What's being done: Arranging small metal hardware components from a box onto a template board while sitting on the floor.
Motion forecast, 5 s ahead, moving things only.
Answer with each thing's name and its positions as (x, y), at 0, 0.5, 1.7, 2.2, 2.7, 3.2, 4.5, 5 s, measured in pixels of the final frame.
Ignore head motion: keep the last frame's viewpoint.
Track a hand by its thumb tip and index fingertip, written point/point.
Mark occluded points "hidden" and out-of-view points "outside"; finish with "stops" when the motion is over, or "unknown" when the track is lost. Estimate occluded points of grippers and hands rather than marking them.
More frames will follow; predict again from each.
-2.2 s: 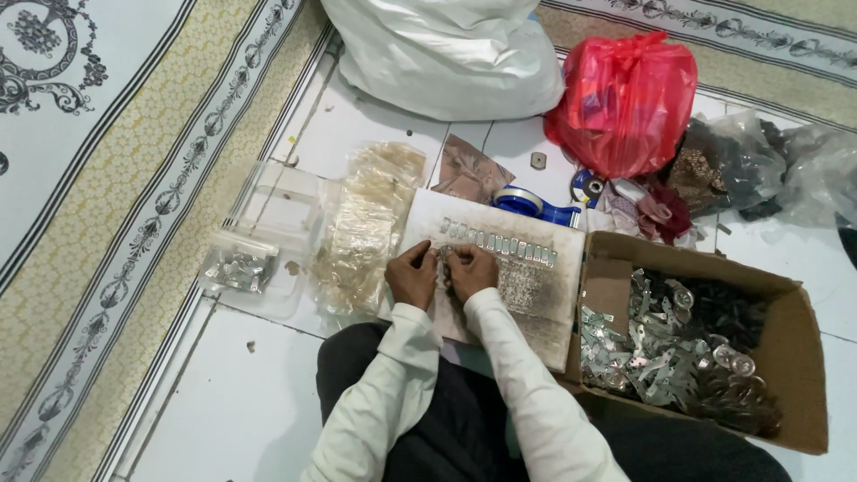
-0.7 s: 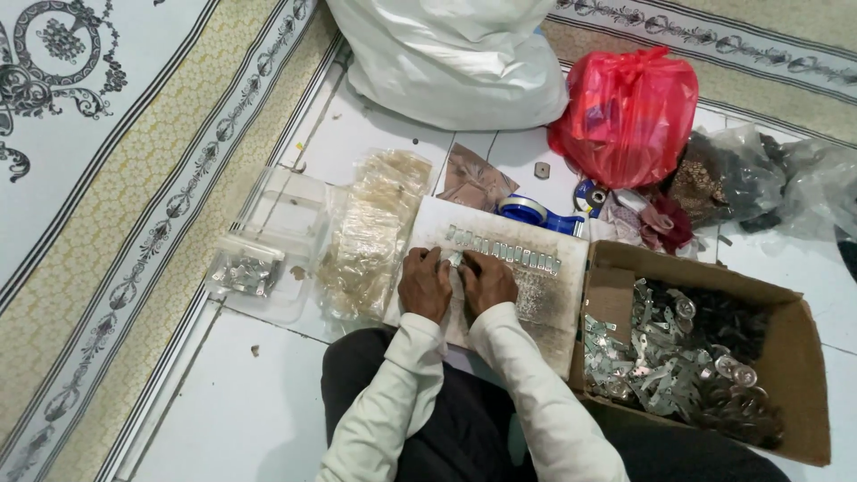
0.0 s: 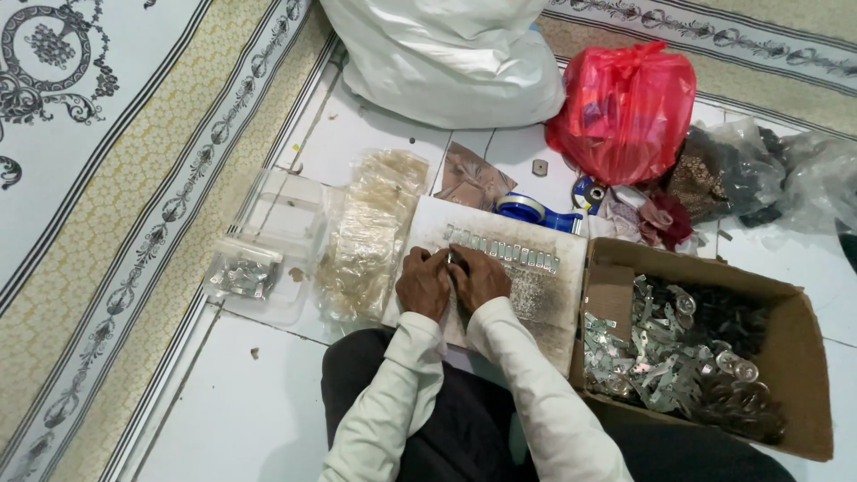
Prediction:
left hand: (443, 265)/(447, 255) (441, 265)/(445, 257) (430, 257)/(430, 252) (431, 259)/(432, 253) (432, 261)/(436, 251) (434, 269)/(442, 265) (578, 301)/(576, 311) (584, 296)/(585, 304)
right hand: (451, 267)/(452, 246) (457, 265)/(458, 245) (451, 269)/(457, 250) (450, 266)/(455, 248) (466, 259)/(470, 240) (454, 269)/(458, 253) (600, 315)/(599, 315) (615, 320)/(614, 317)

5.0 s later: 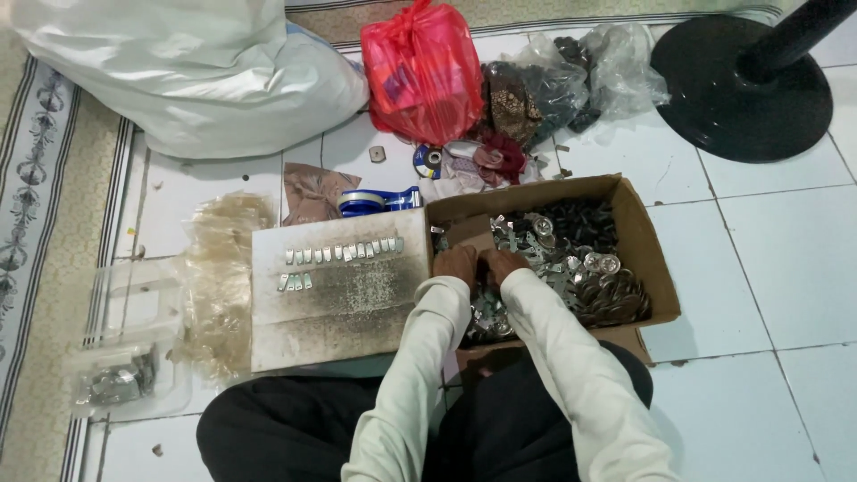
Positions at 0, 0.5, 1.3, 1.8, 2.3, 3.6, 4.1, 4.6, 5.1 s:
small silver metal clip: hidden (474, 244) (472, 243) (469, 241) (325, 274) (315, 279) stops
small silver metal clip: hidden (493, 246) (488, 242) (492, 237) (368, 268) (325, 275) stops
left hand: (464, 258)/(468, 265) (474, 247)/(473, 232) (473, 241)/(476, 237) (474, 240)/(473, 234) (328, 274)/(324, 269) (320, 289)/(317, 283) (462, 273)/(464, 270) (467, 265)/(468, 271) (464, 257)/(461, 250)
right hand: (493, 271)/(492, 268) (486, 251)/(490, 248) (486, 248)/(491, 240) (488, 240)/(492, 228) (372, 285)/(366, 268) (333, 282)/(325, 266) (482, 274)/(482, 261) (485, 266)/(488, 266) (490, 268)/(489, 273)

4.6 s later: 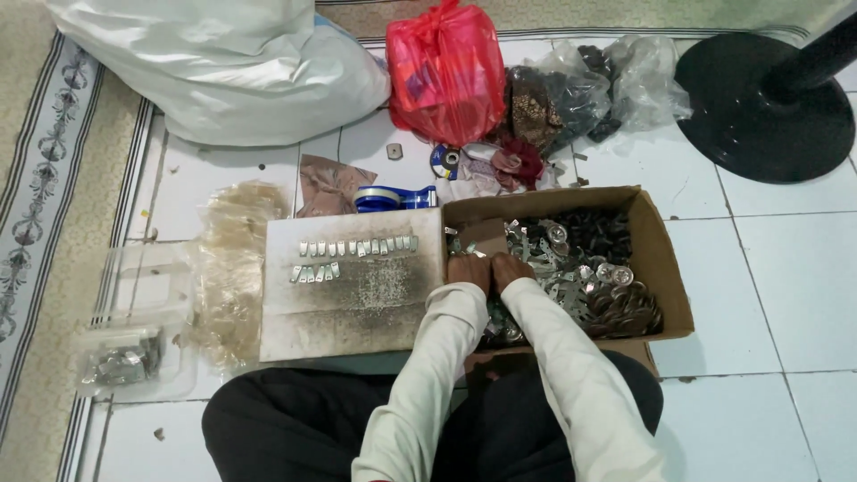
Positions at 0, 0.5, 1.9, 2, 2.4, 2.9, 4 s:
small silver metal clip: hidden hidden (448, 247) (408, 262) (345, 274) stops
small silver metal clip: hidden hidden (481, 254) (466, 255) (369, 267) (358, 266) (367, 270)
left hand: (478, 270)/(478, 276) (478, 263)/(475, 255) (445, 249)/(448, 243) (413, 265)/(410, 258) (352, 276)/(345, 272) stops
right hand: (496, 272)/(499, 272) (501, 275)/(500, 279) (477, 257)/(484, 255) (463, 260)/(470, 253) (366, 278)/(372, 267) (361, 272)/(366, 262) (379, 278)/(379, 263)

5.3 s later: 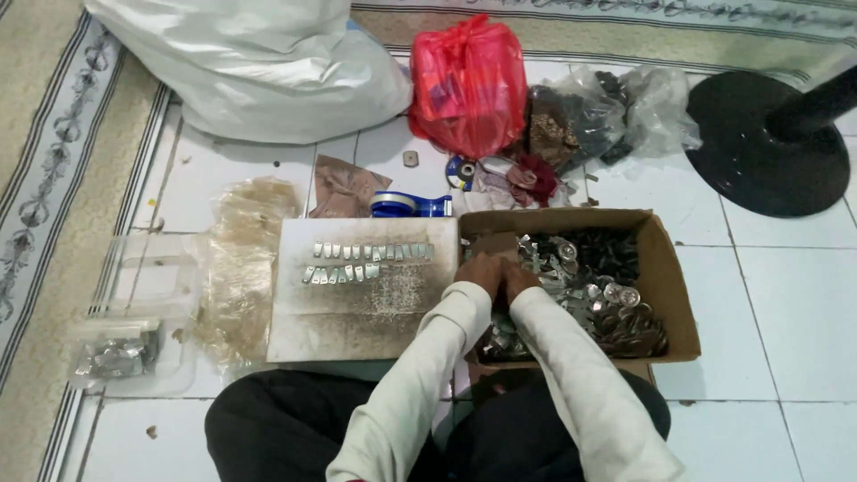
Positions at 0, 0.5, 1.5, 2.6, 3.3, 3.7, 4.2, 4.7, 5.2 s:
small silver metal clip: hidden hidden (511, 248) (412, 267) (398, 265) (391, 265) stops
small silver metal clip: hidden hidden (499, 251) (395, 268) stops
left hand: (487, 276)/(490, 278) (487, 268)/(487, 274) (503, 244)/(505, 239) (396, 279)/(392, 271) (392, 278)/(389, 270) (396, 279)/(392, 272) (494, 267)/(490, 269) (482, 266)/(481, 270) (486, 279)/(486, 242)
right hand: (504, 285)/(500, 274) (498, 285)/(500, 280) (511, 257)/(512, 242) (416, 275)/(412, 260) (405, 276)/(402, 258) (411, 267)/(410, 250) (498, 264)/(490, 245) (490, 258)/(498, 250) (504, 235)/(504, 226)

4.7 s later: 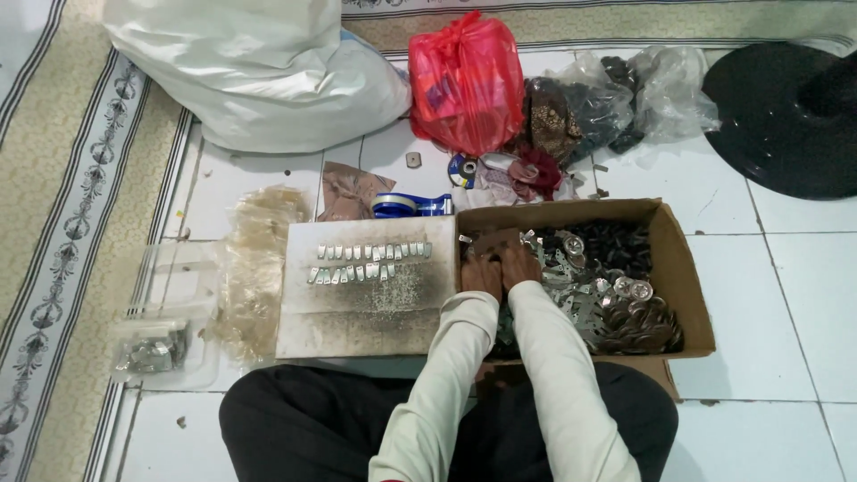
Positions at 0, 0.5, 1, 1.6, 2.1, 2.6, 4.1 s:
small silver metal clip: hidden (483, 251) (398, 263) (399, 266) (404, 270) stops
small silver metal clip: hidden (501, 234) (417, 266) (418, 264) (418, 268) stops
left hand: (490, 269)/(489, 273) (486, 284)/(484, 246) (398, 263)/(398, 259) (392, 275)/(394, 266) (416, 277)/(417, 272) (499, 284)/(497, 289) (500, 276)/(502, 286)
right hand: (494, 261)/(502, 253) (501, 238)/(501, 229) (420, 272)/(419, 265) (425, 269)/(419, 261) (461, 246)/(461, 234) (528, 278)/(524, 281) (524, 299)/(517, 300)

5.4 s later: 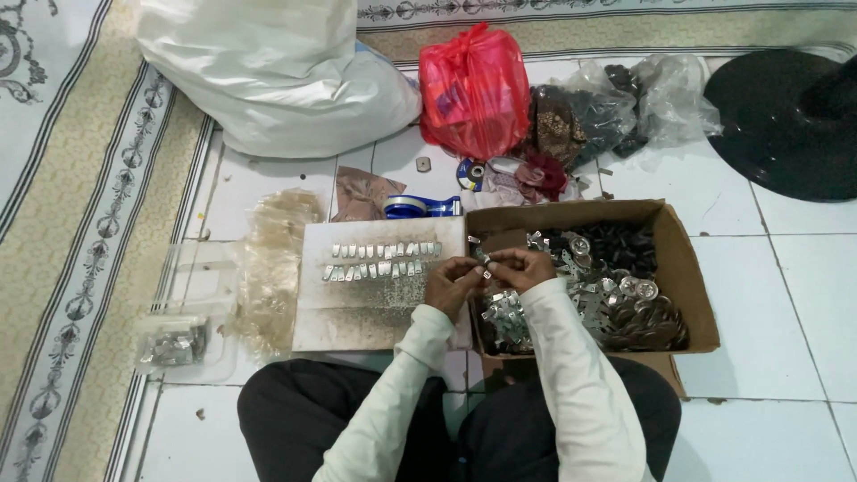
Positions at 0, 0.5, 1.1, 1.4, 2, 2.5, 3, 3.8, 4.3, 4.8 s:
small silver metal clip: (486, 274) (461, 291) (435, 281) (432, 276) (431, 266) stops
small silver metal clip: (486, 260) (471, 267) (445, 275) (442, 267) stops
left hand: (485, 267)/(479, 262) (471, 292)/(461, 289) (437, 280)/(428, 278) (434, 277)/(430, 275) (430, 270)/(426, 266) (443, 280)/(432, 269) (439, 278)/(434, 270) (504, 279)/(509, 274) (498, 288)/(500, 298) (502, 286)/(501, 284)
right hand: (487, 267)/(490, 255) (474, 270)/(478, 262) (440, 276)/(447, 272) (441, 266)/(445, 263) (439, 267)/(443, 261) (453, 269)/(455, 262) (457, 272)/(453, 266) (526, 276)/(520, 269) (529, 294)/(528, 289) (527, 297)/(523, 289)

